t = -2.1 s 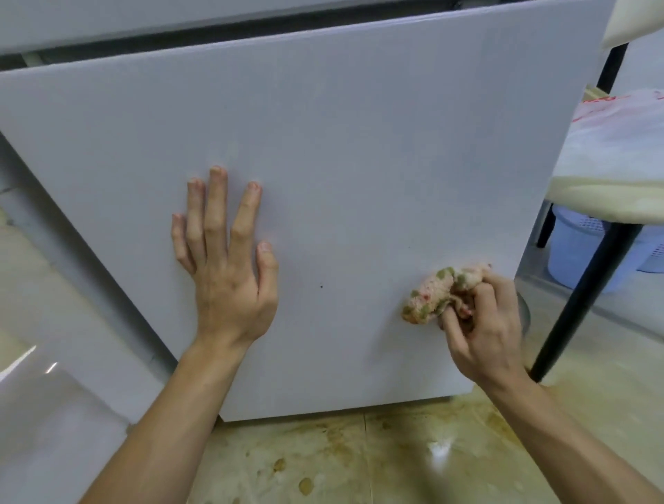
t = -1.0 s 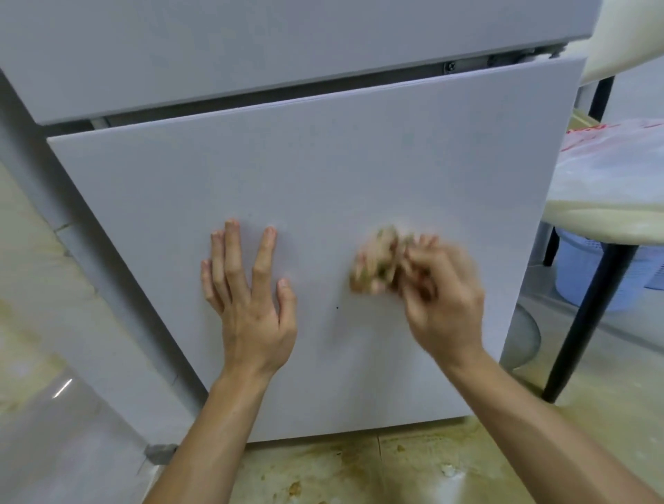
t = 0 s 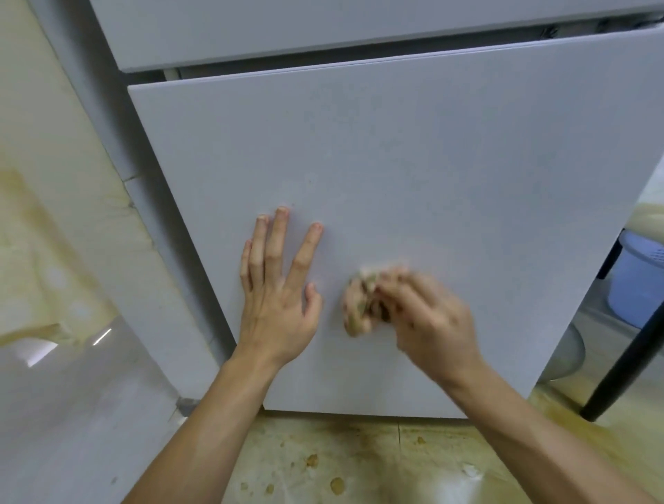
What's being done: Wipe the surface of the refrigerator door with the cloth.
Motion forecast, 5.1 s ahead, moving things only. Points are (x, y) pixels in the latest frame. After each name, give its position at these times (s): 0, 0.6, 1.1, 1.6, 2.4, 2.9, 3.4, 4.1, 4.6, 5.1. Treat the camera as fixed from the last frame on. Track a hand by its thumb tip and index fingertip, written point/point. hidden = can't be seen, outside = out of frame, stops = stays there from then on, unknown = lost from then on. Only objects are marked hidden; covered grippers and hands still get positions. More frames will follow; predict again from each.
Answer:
pink floral cloth: (371, 301) (334, 352) (282, 319) (243, 205) (222, 323) (283, 239) (318, 304) (362, 340) (378, 362) (448, 231)
left hand: (305, 282)/(306, 220) (256, 296)/(263, 231) (232, 294)/(224, 232) (201, 294)/(193, 233) (168, 296)/(159, 234) (212, 290)/(192, 240) (249, 278)/(235, 234) (285, 281)/(269, 238) (323, 288)/(310, 243) (352, 284)/(342, 238)
right hand: (400, 287)/(384, 280) (350, 337)/(335, 329) (312, 306)/(292, 299) (277, 210)/(264, 191) (252, 313)/(233, 308) (327, 233)/(302, 220) (348, 288)/(324, 283) (390, 320)/(368, 316) (398, 346)/(383, 356) (481, 233)/(473, 218)

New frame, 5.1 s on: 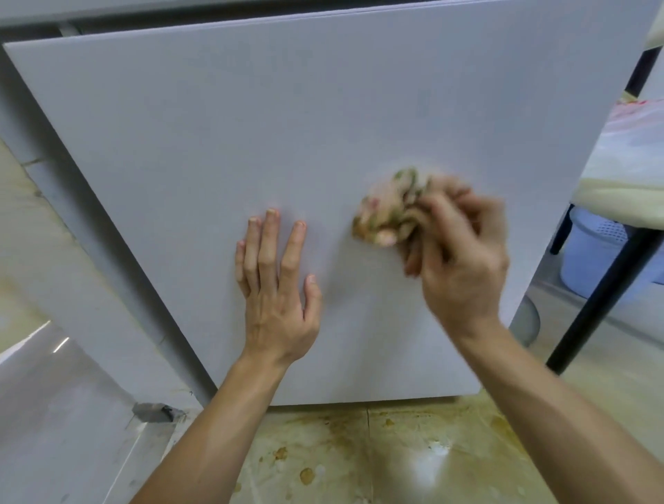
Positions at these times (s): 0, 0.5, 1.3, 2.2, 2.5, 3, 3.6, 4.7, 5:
pink floral cloth: (399, 211) (447, 236) (526, 202) (491, 287) (494, 289) (443, 241) (373, 320) (327, 366) (377, 332)
left hand: (305, 272)/(290, 222) (341, 274)/(334, 225) (366, 277)/(376, 226) (378, 281)/(397, 224) (390, 260)/(409, 203) (388, 264)/(392, 210) (334, 280)/(351, 280) (286, 241)/(294, 271) (297, 349)/(309, 335)
right hand: (432, 211)/(424, 196) (466, 220)/(477, 209) (558, 200)/(550, 176) (517, 295)/(510, 273) (526, 292)/(499, 263) (467, 250)/(465, 215) (392, 236)/(400, 264) (388, 334)/(422, 343) (413, 291)/(402, 259)

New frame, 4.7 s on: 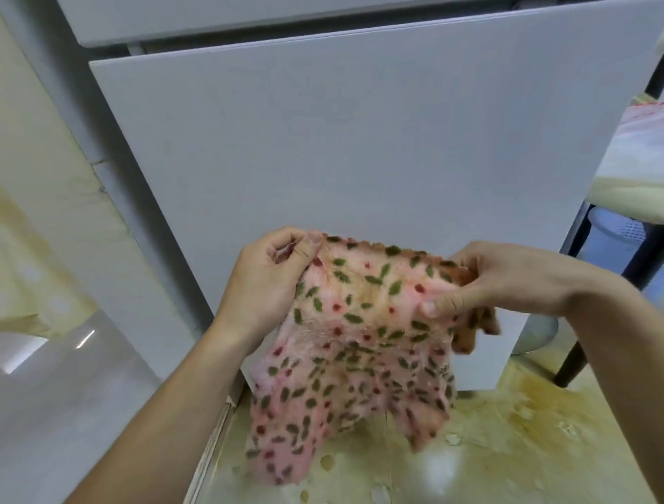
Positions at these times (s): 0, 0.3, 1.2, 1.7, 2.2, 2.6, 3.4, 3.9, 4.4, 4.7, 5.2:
pink floral cloth: (358, 343) (403, 313) (351, 271) (355, 284) (354, 271) (337, 264) (357, 324) (316, 309) (324, 276) (306, 293) (277, 261)
left hand: (321, 231)/(326, 260) (332, 326)/(340, 317) (273, 274)/(263, 225) (227, 223)/(242, 215) (251, 259)/(262, 235) (220, 233)/(241, 239) (333, 316)/(352, 299) (296, 251)/(307, 249) (278, 255)/(288, 233) (268, 259)/(267, 247) (247, 233)/(244, 231)
right hand: (415, 314)/(445, 325) (437, 275)/(426, 248) (422, 215)/(430, 187) (460, 204)/(475, 193) (440, 208)/(437, 178) (434, 196)/(450, 226) (375, 229)/(392, 234) (366, 269)/(334, 342) (350, 248)/(393, 222) (341, 250)/(349, 249) (292, 272)/(283, 248)

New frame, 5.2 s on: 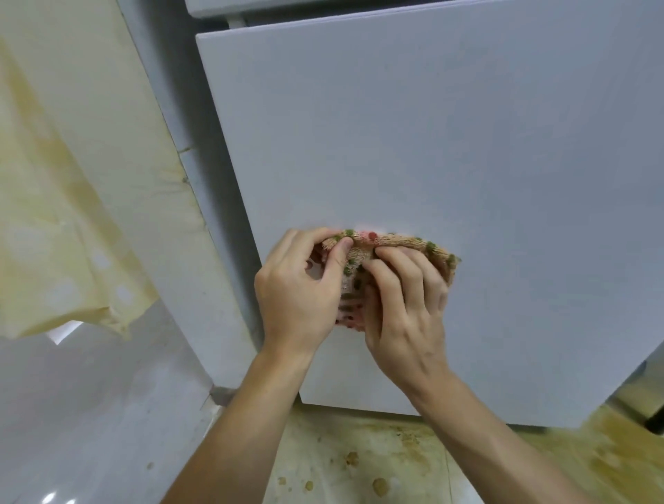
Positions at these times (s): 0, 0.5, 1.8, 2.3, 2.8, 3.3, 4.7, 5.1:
pink floral cloth: (365, 270) (318, 166) (370, 312) (460, 126) (454, 365) (617, 61) (593, 352) outside
left hand: (337, 236)/(332, 234) (223, 203)/(200, 159) (266, 244)/(237, 204) (311, 275)/(293, 226) (379, 290)/(369, 240) (411, 275)/(403, 225) (492, 283)/(513, 223) (544, 258)/(594, 200)
right hand: (376, 282)/(371, 255) (271, 191)/(280, 130) (365, 330)/(348, 301) (452, 156)/(453, 101) (472, 385)/(429, 356) (596, 113)/(634, 40) (580, 369)/(588, 331) outside

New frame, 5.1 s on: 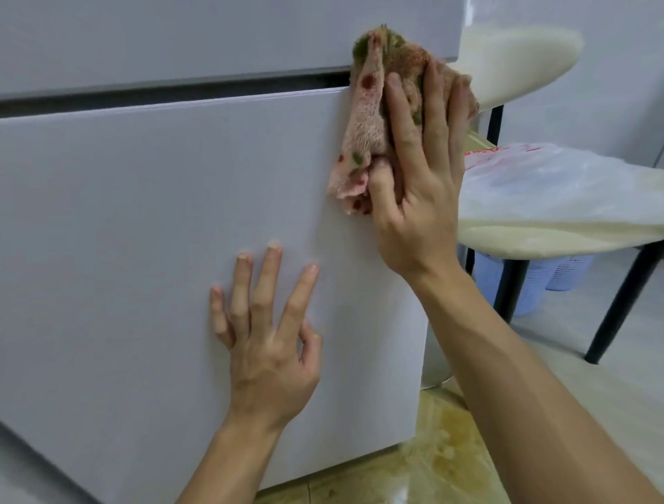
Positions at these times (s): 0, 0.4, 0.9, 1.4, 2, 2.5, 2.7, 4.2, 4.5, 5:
pink floral cloth: (386, 114) (419, 329) (405, 245) (326, 406) (258, 186) (247, 457) (114, 316) (253, 493) (193, 388) (311, 468)
left hand: (294, 313)/(305, 260) (290, 309)/(298, 256) (268, 328)/(269, 276) (231, 333)/(225, 280) (147, 360)/(124, 309) (73, 427)/(54, 377) (46, 428)/(30, 376) (23, 452)/outside (75, 439)/(18, 407) (130, 430)/(88, 396)
right hand: (388, 160)/(406, 93) (390, 337)/(419, 299) (385, 271)/(420, 208) (326, 429)/(296, 404) (259, 218)/(254, 183) (255, 455)/(225, 444) (150, 319)/(104, 301) (277, 502)/(248, 490) (236, 390)/(186, 371) (337, 473)/(307, 457)

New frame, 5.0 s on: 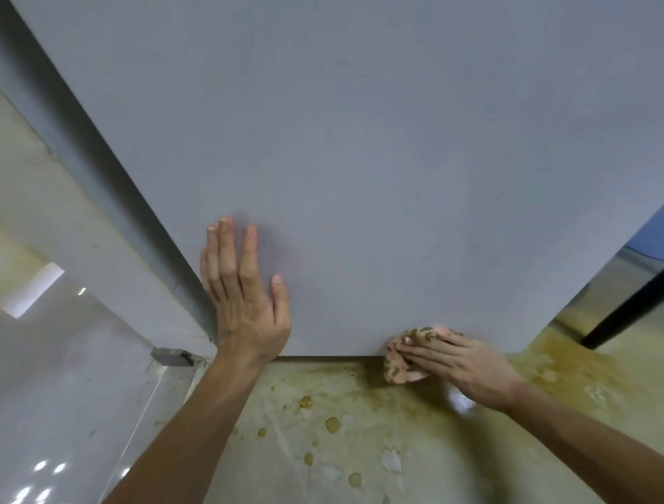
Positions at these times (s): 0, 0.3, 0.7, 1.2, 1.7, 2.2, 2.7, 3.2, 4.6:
pink floral cloth: (415, 351) (481, 199) (426, 342) (522, 241) (569, 257) (506, 255) (387, 71) (205, 218) (477, 183)
left hand: (272, 270)/(242, 227) (324, 272)/(311, 222) (335, 269)/(326, 217) (377, 262)/(388, 199) (377, 261)/(390, 196) (369, 252)/(361, 199) (204, 240)/(167, 187) (116, 225)/(74, 177) (321, 232)/(305, 176)
right hand: (443, 361)/(411, 341) (489, 232)/(487, 174) (450, 357)/(411, 338) (533, 272)/(518, 218) (584, 273)/(573, 230) (490, 278)/(509, 228) (396, 86)/outside (225, 228)/(176, 188) (493, 174)/(488, 166)

